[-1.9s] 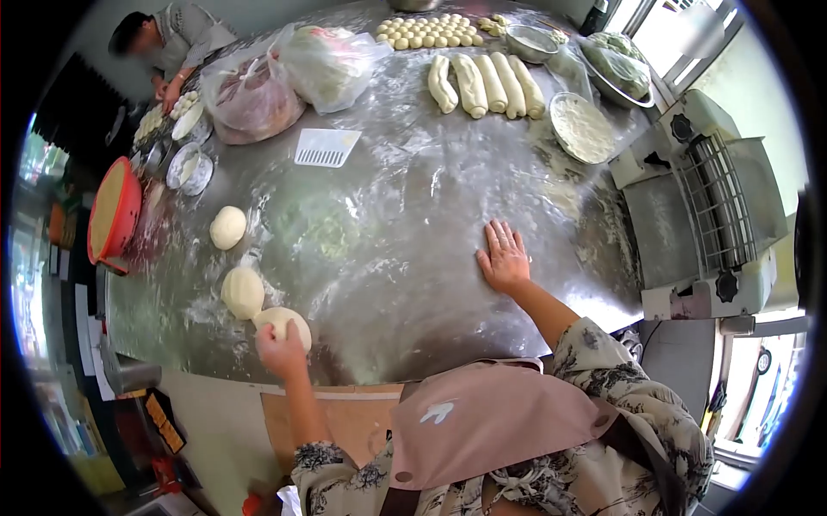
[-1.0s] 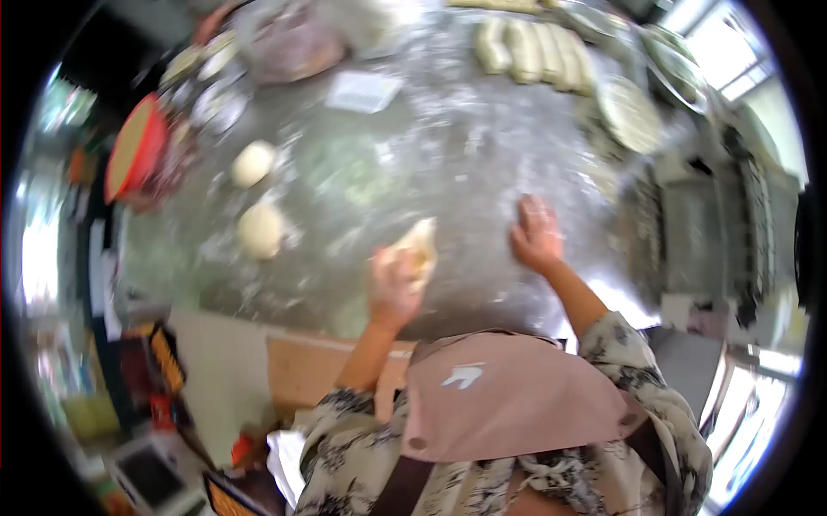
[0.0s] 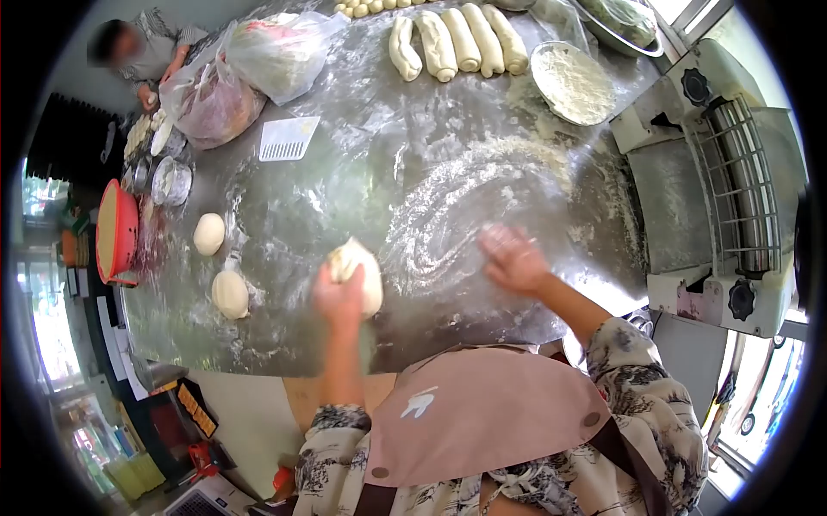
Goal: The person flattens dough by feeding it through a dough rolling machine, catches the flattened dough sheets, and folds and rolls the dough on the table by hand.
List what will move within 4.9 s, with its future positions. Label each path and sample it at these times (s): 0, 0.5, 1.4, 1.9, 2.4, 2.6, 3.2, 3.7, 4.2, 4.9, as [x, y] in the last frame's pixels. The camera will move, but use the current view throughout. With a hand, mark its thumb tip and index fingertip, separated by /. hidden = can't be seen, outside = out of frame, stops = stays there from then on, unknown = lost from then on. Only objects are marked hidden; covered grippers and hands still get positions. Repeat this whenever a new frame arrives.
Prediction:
pale piece of dough: [355, 276] [449, 238] [453, 227] [438, 222] [405, 249] [408, 247] [416, 202] hidden hidden [421, 246]
left hand: [360, 266]/[340, 259] [446, 245]/[419, 208] [464, 245]/[454, 201] [429, 218]/[428, 201] [376, 319]/[369, 305] [357, 381]/[348, 372] [414, 502]/[406, 500] outside outside [407, 424]/[397, 412]
right hand: [487, 267]/[481, 237] [475, 214]/[470, 201] [464, 233]/[470, 211] [447, 243]/[439, 214] [404, 226]/[408, 199] [389, 234]/[391, 211] [397, 215]/[387, 190] [379, 407]/[364, 388] [430, 383]/[425, 360] [468, 269]/[471, 242]

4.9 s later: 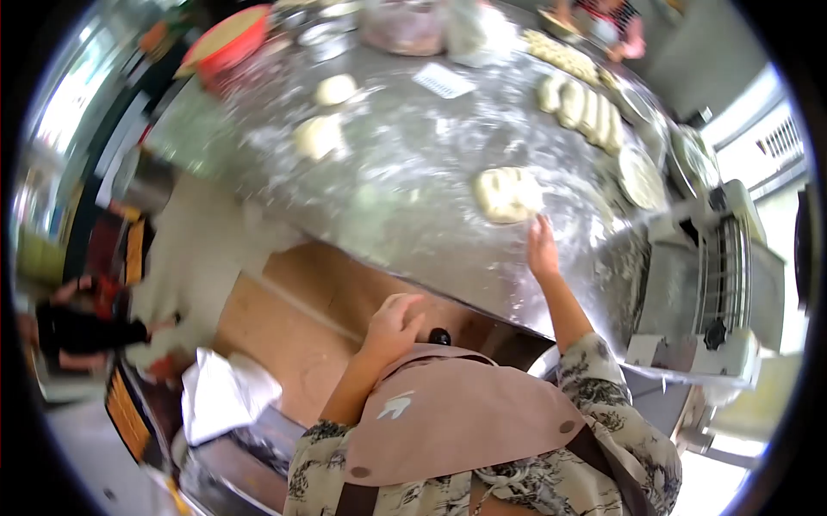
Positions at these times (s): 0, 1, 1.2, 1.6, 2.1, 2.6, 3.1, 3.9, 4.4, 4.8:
pale piece of dough: [508, 195] [510, 196] [506, 209] [535, 223] [533, 238] [529, 232] [627, 183] [754, 303] [751, 295] [751, 295]
left hand: [420, 314]/[418, 298] [508, 180]/[493, 165] [501, 193]/[497, 174] [528, 221]/[523, 196] [556, 233]/[557, 206] [506, 226]/[500, 198] [495, 242]/[501, 215] [497, 239]/[503, 214] [595, 246]/[594, 222] [685, 285]/[681, 286]
right hand: [531, 228]/[540, 216] [515, 171]/[533, 178] [507, 200]/[523, 189] [546, 221]/[555, 213] [560, 232]/[557, 242] [540, 227]/[553, 230] [633, 168]/[649, 163] [766, 304]/[768, 303] [783, 305]/[789, 295] [740, 435]/[740, 431]

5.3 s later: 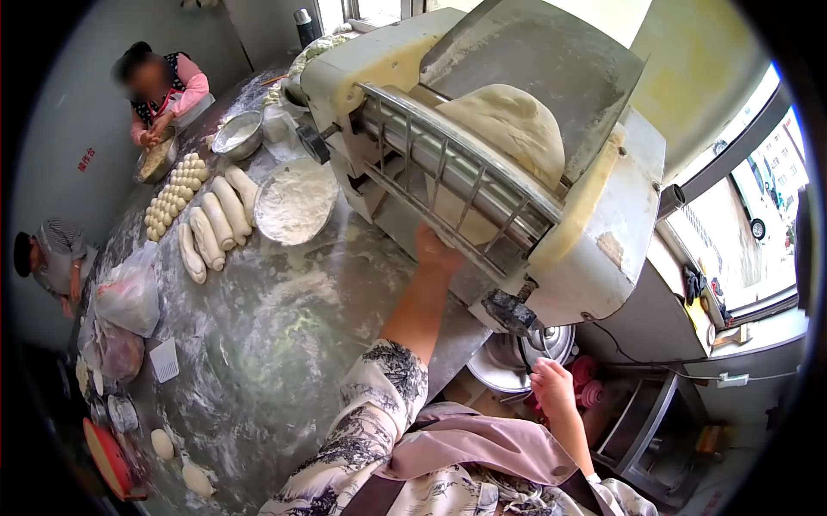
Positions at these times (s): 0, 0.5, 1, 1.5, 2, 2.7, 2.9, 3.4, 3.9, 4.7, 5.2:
pale piece of dough: [498, 148] [472, 181] [435, 235] [402, 263] [360, 300] [306, 377] [261, 423] [268, 448] [273, 442] [286, 431] [271, 459]
left hand: [423, 204]/[449, 190] [415, 226]/[437, 209] [377, 260]/[400, 245] [340, 293]/[363, 280] [304, 330]/[324, 315] [259, 398]/[277, 377] [227, 440]/[236, 421] [249, 452]/[251, 447] [282, 438]/[271, 428] [288, 422]/[273, 418] [256, 464]/[256, 475]
right hand: [540, 363]/[537, 361] [453, 346]/[450, 350] [448, 261]/[434, 259] [476, 234]/[456, 219] [470, 214]/[448, 198] [352, 297]/[346, 269] [345, 323]/[313, 308] [311, 367]/[287, 368] [292, 409]/[286, 387] [284, 336]/[285, 306] [285, 418]/[264, 409]

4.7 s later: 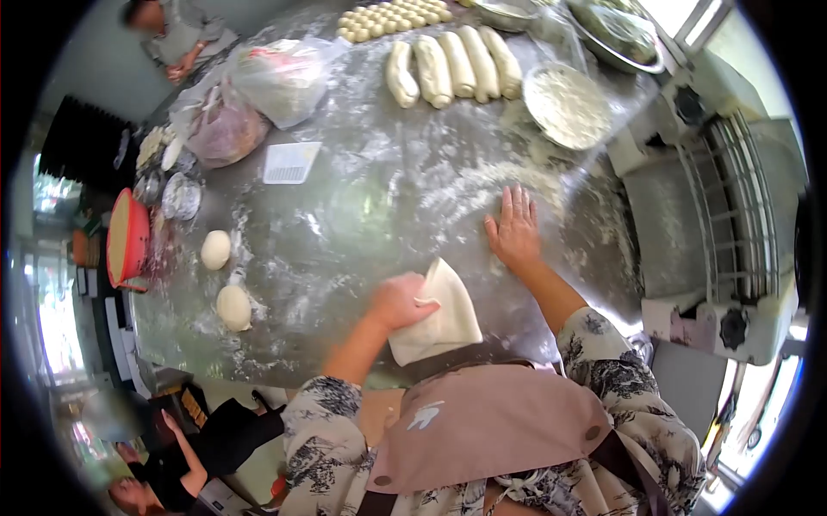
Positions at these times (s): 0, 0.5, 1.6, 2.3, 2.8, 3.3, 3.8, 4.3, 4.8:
pale piece of dough: [437, 316] [374, 334] [483, 261] [476, 270] [650, 199] [787, 210] [767, 204] [767, 204] [759, 208]
left hand: [438, 306]/[417, 292] [345, 330]/[331, 340] [485, 293]/[459, 249] [453, 324]/[437, 291] [449, 326]/[443, 303] [454, 315]/[447, 297] [568, 275]/[564, 255] [687, 229]/[693, 224] [700, 207]/[721, 210]
right hand: [494, 217]/[515, 190] [437, 300]/[415, 278] [481, 257]/[510, 244] [479, 256]/[504, 246] [676, 164]/[688, 137] unknown

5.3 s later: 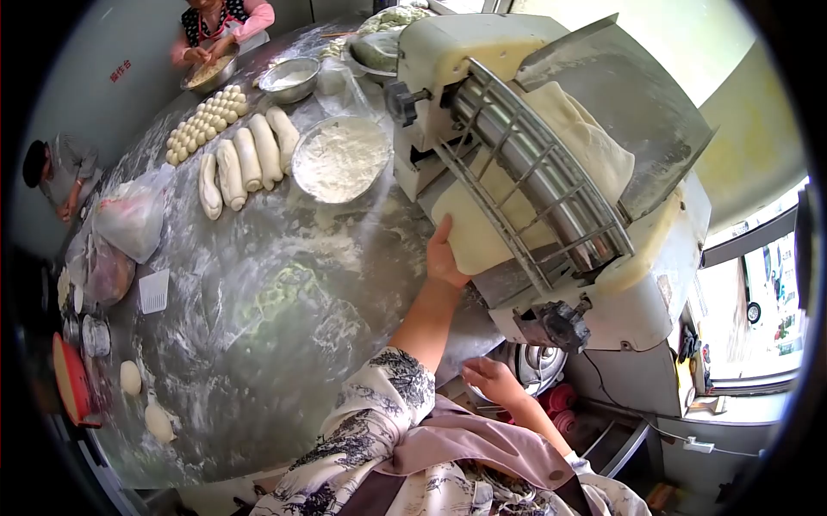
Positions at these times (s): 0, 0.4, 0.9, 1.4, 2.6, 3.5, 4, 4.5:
pale piece of dough: [507, 206] [469, 228] [446, 243] [415, 268] [241, 397] [262, 381] [247, 391] [224, 323]
left hand: [445, 217]/[471, 208] [410, 240]/[435, 229] [362, 270]/[385, 257] [312, 304]/[335, 290] [229, 394]/[231, 394] [273, 363]/[258, 351] [258, 394]/[247, 399] [234, 291]/[226, 288]
right hand: [465, 373]/[464, 368] [462, 282]/[453, 282] [483, 242]/[462, 235] [505, 221]/[483, 204] [297, 352]/[285, 332] [334, 290]/[343, 265] [258, 351]/[261, 325] [297, 317]/[301, 300]

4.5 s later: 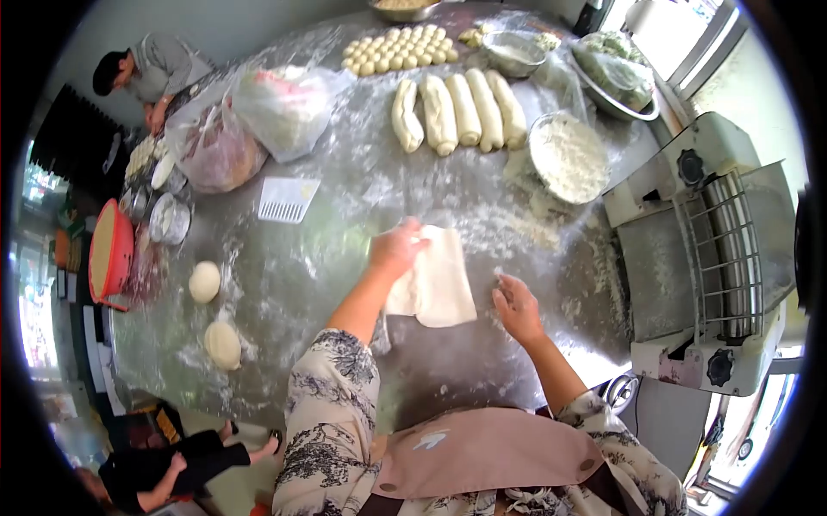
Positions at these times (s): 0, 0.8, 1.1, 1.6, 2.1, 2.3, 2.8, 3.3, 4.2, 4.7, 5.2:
pale piece of dough: [432, 276] [368, 321] [374, 321] [397, 315] [436, 319] [441, 320] [668, 232] [769, 238] [745, 237] [733, 243] [708, 258]
left hand: [427, 241]/[414, 232] [338, 350]/[309, 349] [368, 346]/[330, 323] [378, 355]/[349, 326] [425, 364]/[395, 332] [421, 369]/[385, 343] [428, 375]/[412, 353] [429, 372]/[419, 352] [668, 266]/[672, 270] [684, 247]/[700, 251] [664, 262]/[679, 263]
right hand: [496, 293]/[503, 278] [359, 290]/[383, 281] [355, 307]/[373, 291] [392, 303]/[405, 287] [440, 319]/[456, 301] [452, 306]/[461, 287] [730, 216]/[730, 180] unknown

